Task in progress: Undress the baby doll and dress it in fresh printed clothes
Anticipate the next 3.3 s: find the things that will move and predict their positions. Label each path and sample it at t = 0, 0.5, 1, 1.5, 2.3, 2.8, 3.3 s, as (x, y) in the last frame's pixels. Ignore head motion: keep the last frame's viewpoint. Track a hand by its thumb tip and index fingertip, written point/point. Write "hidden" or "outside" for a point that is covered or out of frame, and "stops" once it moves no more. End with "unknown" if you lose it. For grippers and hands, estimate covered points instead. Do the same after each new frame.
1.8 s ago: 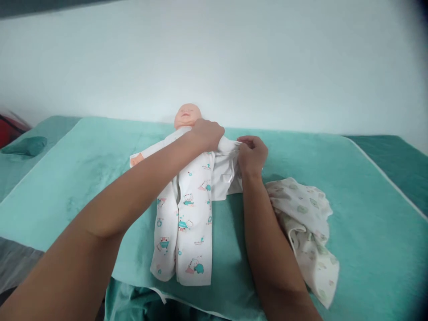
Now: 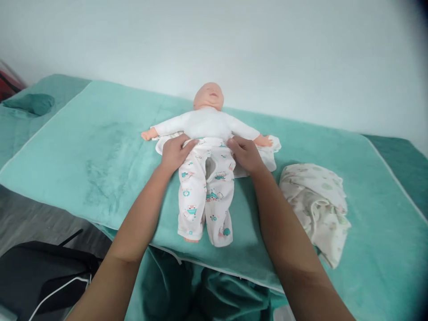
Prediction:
white pants with teal print: (207, 189) (208, 203) (210, 219) (216, 242) (212, 229) outside hidden
left hand: (196, 141)/(188, 148) (187, 163)/(182, 163) (188, 184)/(181, 181) (195, 209)/(184, 194) (193, 214)/(192, 192) (181, 265)/(185, 238) outside/(135, 316)
right hand: (226, 141)/(234, 152) (223, 167)/(230, 169) (220, 190)/(233, 194) unknown

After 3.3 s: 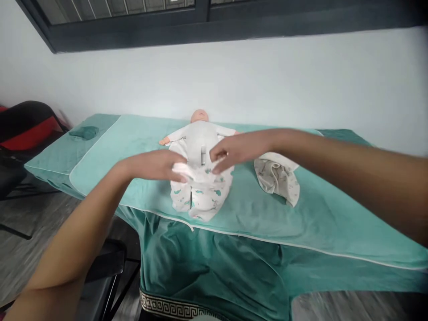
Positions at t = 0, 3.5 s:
white pants with teal print: (201, 190) (169, 162)
left hand: (189, 184)/(179, 179) (160, 156)/(169, 148)
right hand: (213, 175)/(226, 167) (191, 131)/(198, 131)

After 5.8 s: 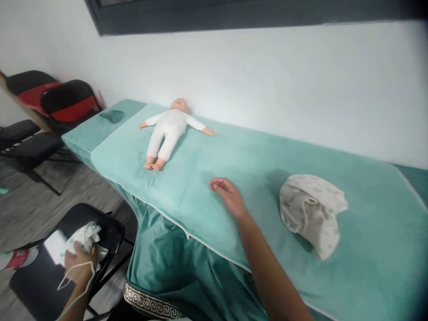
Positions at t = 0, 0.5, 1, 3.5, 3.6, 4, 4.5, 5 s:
cream printed baby shirt: (308, 214) (308, 214) (308, 214) (260, 190) (260, 188) (257, 192) (231, 176) (214, 198)
cream printed baby pants: (321, 194) (321, 194) (321, 194) hidden outside (360, 240) stops
right hand: (212, 185)/(211, 185) (262, 272)/(255, 269) (304, 225)/(313, 218) unknown

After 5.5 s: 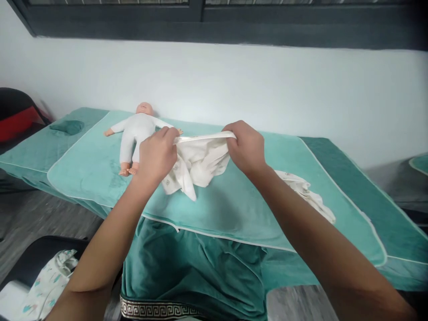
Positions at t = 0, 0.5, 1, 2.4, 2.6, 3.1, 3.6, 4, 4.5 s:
cream printed baby shirt: (199, 160) (207, 165) (201, 177) (200, 154) (200, 154) (200, 155) (203, 157) stops
left hand: (168, 144)/(177, 140) (165, 132)/(168, 127) (194, 162)/(194, 159) (180, 170)/(186, 165) (179, 171)/(186, 167) (178, 171)/(181, 172) stops
right hand: (232, 138)/(221, 135) (249, 136)/(242, 137) (203, 161)/(205, 155) (204, 167)/(205, 160) (205, 176)/(207, 171) (208, 176)/(208, 180) (247, 158)/(251, 161) (265, 151)/(269, 148) (254, 154)/(261, 151)

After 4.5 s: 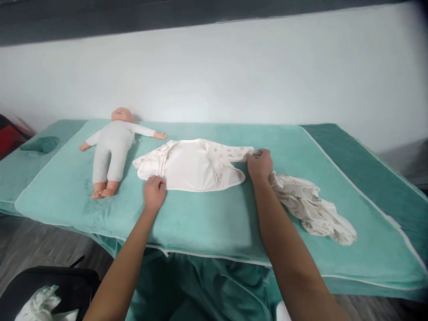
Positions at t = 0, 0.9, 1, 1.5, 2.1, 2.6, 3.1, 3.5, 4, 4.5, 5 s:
right hand: (248, 155)/(255, 151) (214, 162)/(213, 154) (216, 157)/(214, 155) (221, 145)/(220, 147) (222, 150)/(224, 149) (218, 172)/(222, 161) (226, 178)/(226, 172) (218, 179)/(224, 176) (212, 185)/(213, 188) (217, 151)/(220, 149) (224, 144)/(223, 143)

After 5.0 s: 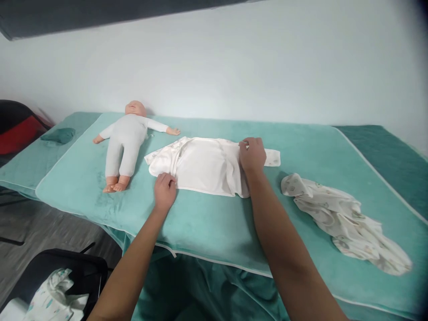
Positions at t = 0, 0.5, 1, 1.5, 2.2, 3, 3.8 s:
left hand: (171, 181)/(175, 184) (164, 176)/(157, 169) (175, 180)/(179, 174) (192, 189)/(198, 188) (183, 183)/(187, 179) (170, 178)/(171, 181) (153, 171)/(157, 162)
right hand: (244, 143)/(242, 142) (220, 157)/(221, 148) (183, 140)/(187, 143) (187, 148)/(189, 151) (201, 138)/(201, 140) (181, 157)/(180, 149) (181, 178)/(179, 169)

